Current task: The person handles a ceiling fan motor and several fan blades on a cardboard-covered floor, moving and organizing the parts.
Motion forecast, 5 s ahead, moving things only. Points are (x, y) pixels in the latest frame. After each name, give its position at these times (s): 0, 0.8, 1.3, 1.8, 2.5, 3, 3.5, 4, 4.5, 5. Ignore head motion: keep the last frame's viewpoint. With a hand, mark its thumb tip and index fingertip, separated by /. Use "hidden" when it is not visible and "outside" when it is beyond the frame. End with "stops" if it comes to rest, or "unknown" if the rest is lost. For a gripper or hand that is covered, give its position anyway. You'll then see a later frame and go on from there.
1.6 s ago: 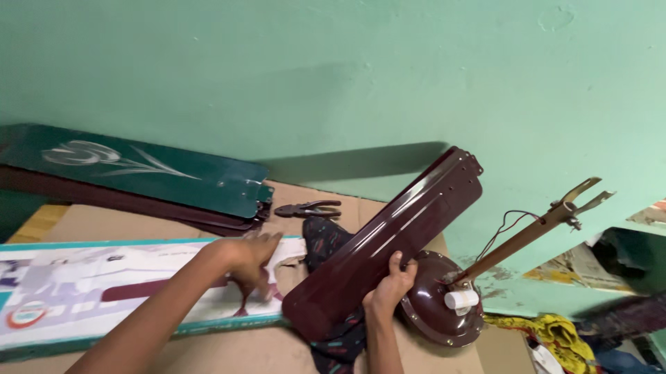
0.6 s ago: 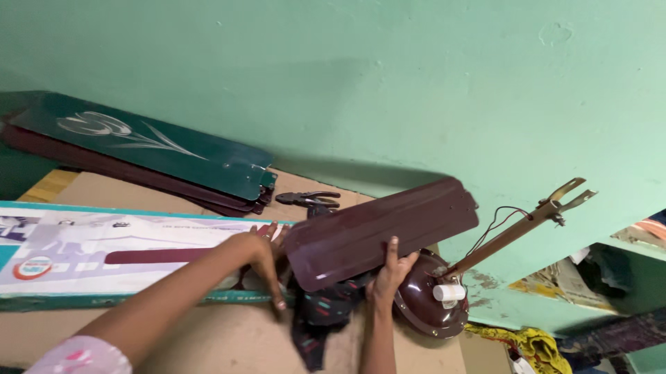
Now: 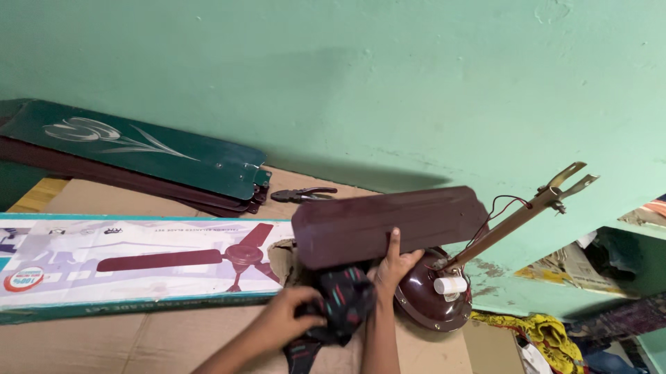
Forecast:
maroon fan blade: (389, 225) (393, 229) (399, 233) (399, 231) (402, 232) (398, 234) (373, 222) (308, 232) (298, 232) (298, 233)
white and teal fan blade box: (125, 264) (125, 264) (124, 265) (127, 264) (126, 263) (126, 263) (137, 258) (90, 268) (68, 250) (68, 252)
black patterned cloth: (333, 303) (349, 291) (326, 295) stops
left hand: (325, 326)/(326, 306) (336, 308)/(332, 279) (239, 307)/(259, 216) (241, 304)/(274, 220) (247, 304)/(290, 221) (247, 302)/(289, 212) (269, 291)/(300, 194) (211, 297)/(253, 210) (191, 289)/(239, 212) (211, 293)/(236, 221)
right hand: (396, 232)/(416, 227) (393, 236)/(421, 229) (395, 238)/(426, 233) (394, 238)/(426, 234) (395, 240)/(426, 234) (395, 239)/(428, 236) (345, 236)/(383, 226) (283, 264)/(290, 260) (365, 218)/(380, 214) (358, 224)/(371, 219)

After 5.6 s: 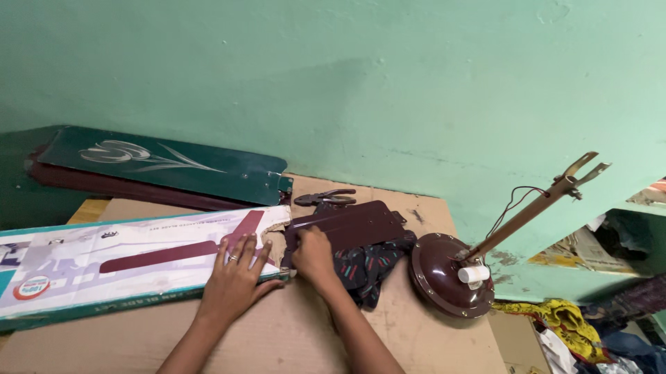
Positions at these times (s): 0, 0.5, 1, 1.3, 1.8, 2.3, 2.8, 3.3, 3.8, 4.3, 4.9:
maroon fan blade: (333, 229) (329, 234) (323, 234) (312, 239) (305, 242) (301, 239) (317, 237) hidden hidden hidden hidden
white and teal fan blade box: (130, 264) (129, 266) (134, 266) (129, 267) (121, 267) (118, 264) (131, 265) (231, 225) (244, 242) (234, 250) (226, 254)
black patterned cloth: (362, 268) (362, 268) (362, 268) (362, 268) (362, 268) (362, 268) (362, 268) (362, 268) (362, 268) (353, 301) (436, 221)
left hand: (282, 284)/(268, 238) (283, 286)/(266, 241) (283, 285)/(264, 242) (283, 286)/(264, 244) (281, 284)/(263, 248) (75, 256)/(30, 255) outside (95, 214)/(91, 214) (118, 228)/(100, 226) (306, 292)/(323, 219) (311, 290)/(325, 239)
right hand: (303, 242)/(301, 235) (401, 216)/(404, 204) (384, 226)/(382, 215) (356, 233)/(354, 224) (338, 241)/(335, 231) (315, 249)/(317, 233) (333, 238)/(339, 217) (395, 233)/(399, 216) (404, 261)/(405, 245) (354, 309)/(375, 275) (460, 245)/(455, 199)

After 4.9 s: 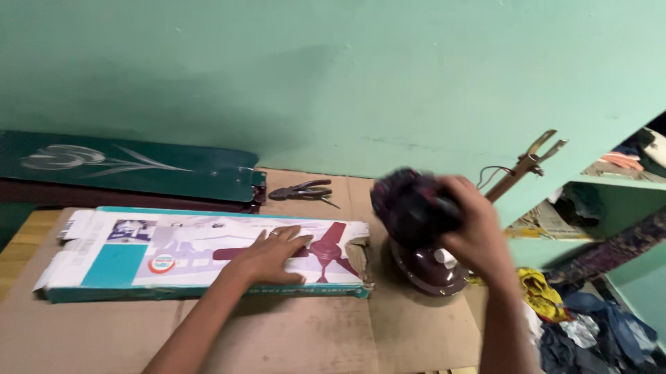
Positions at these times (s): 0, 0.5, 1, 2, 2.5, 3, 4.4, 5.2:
maroon fan blade: (120, 199) (120, 199) (120, 199) (120, 197) (243, 221) (342, 237) (483, 258) (410, 275)
green fan blade with flower design: (120, 165) (120, 165) (122, 156) (188, 171) stops
white and teal fan blade box: (208, 256) (209, 254) (204, 256) (204, 256) (204, 256) (204, 256) (201, 254) (121, 261)
black patterned cloth: (414, 210) (362, 193) stops
left hand: (296, 285)/(307, 235) (225, 224)/(206, 200) (231, 226)/(215, 203) (200, 211)/(185, 190) (240, 236)/(214, 191) (301, 242)/(320, 198) (367, 273)/(335, 205) (276, 258)/(258, 221)
right hand: (438, 231)/(431, 188) (265, 201)/(269, 180) (264, 169)/(272, 165) (259, 190)/(263, 189) (371, 223)/(366, 224) (487, 240)/(483, 233) (555, 304)/(544, 297) (518, 292)/(521, 278)

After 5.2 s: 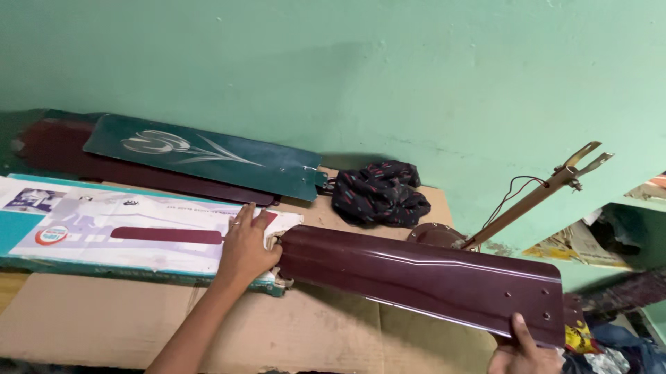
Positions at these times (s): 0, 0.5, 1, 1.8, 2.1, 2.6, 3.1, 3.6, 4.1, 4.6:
maroon fan blade: (411, 278) (398, 274) (391, 282) (380, 277) (372, 273) (380, 253) (345, 212) (356, 213) (369, 209) (358, 207)
white and teal fan blade box: (130, 234) (130, 238) (129, 233) (137, 222) (118, 228) (95, 226) (93, 227) (101, 223) (110, 220) (119, 219)
left hand: (279, 247)/(266, 209) (273, 242)/(267, 217) (287, 233)/(269, 216) (264, 225)/(252, 229) (250, 219)/(233, 227) (228, 218)/(210, 228) (235, 212)/(222, 222) (242, 208)/(229, 218) (246, 207)/(232, 218) (250, 206)/(239, 218)
right hand: (530, 309)/(536, 294) (469, 296)/(482, 291) (458, 305)/(474, 300) (446, 307)/(459, 299) (439, 301)/(452, 297) (438, 266)/(453, 256) (407, 209)/(420, 201) (420, 213)/(443, 213) (433, 215)/(451, 217) (425, 210)/(445, 212)

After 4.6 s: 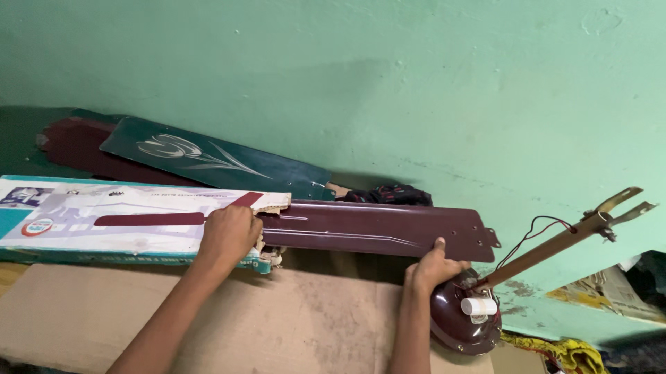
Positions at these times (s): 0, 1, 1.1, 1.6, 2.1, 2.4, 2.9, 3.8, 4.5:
maroon fan blade: (369, 230) (330, 236) (329, 240) (321, 274) (314, 280) stops
green fan blade with flower design: (216, 160) (216, 160) (216, 160) (216, 160) (216, 160) (203, 163) (186, 156) (326, 210) (415, 225)
white and teal fan blade box: (123, 222) (154, 229) (154, 232) (159, 244) (154, 251) stops
left hand: (256, 219)/(244, 230) (294, 233)/(282, 247) (294, 236)/(283, 250) (309, 267)/(295, 275) (233, 183)/(227, 189) (230, 207)/(226, 204) (197, 176)/(215, 181) (240, 214)/(255, 185) (281, 246)/(284, 234)
right hand: (442, 239)/(464, 243) (386, 228)/(387, 237) (374, 230)/(378, 239) (319, 254)/(324, 269) (334, 229)/(335, 229) (292, 219)/(278, 191) (318, 198)/(306, 179) (447, 222)/(477, 203) (459, 231)/(472, 224)

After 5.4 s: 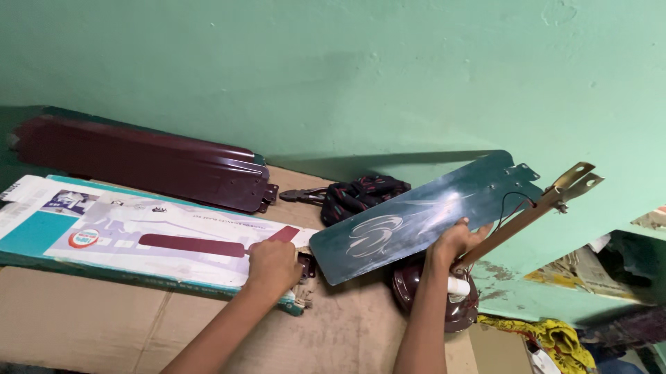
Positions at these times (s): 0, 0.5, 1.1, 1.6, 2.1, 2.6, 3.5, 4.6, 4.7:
green fan blade with flower design: (418, 218) (409, 217) (384, 205) (346, 221) (338, 234) (306, 238) (323, 239) (269, 169) (270, 170)
white and teal fan blade box: (146, 241) (152, 230) (141, 220) (153, 225) (156, 227) (155, 226) (175, 230) (132, 168) (133, 169)
left hand: (298, 265)/(286, 262) (287, 237)/(286, 240) (282, 218)/(277, 221) (296, 222)/(291, 223) (293, 230)/(293, 231) (301, 238)/(295, 238) (26, 239)/(5, 249) (3, 155)/(12, 153) (10, 159)/(19, 155)
right hand: (461, 224)/(490, 219) (452, 218)/(482, 210) (425, 214)/(451, 219) (319, 239)/(355, 232) (379, 231)/(401, 216) (306, 247)/(313, 228) (314, 254)/(339, 231) (248, 177)/(281, 171) (246, 177)/(280, 170)

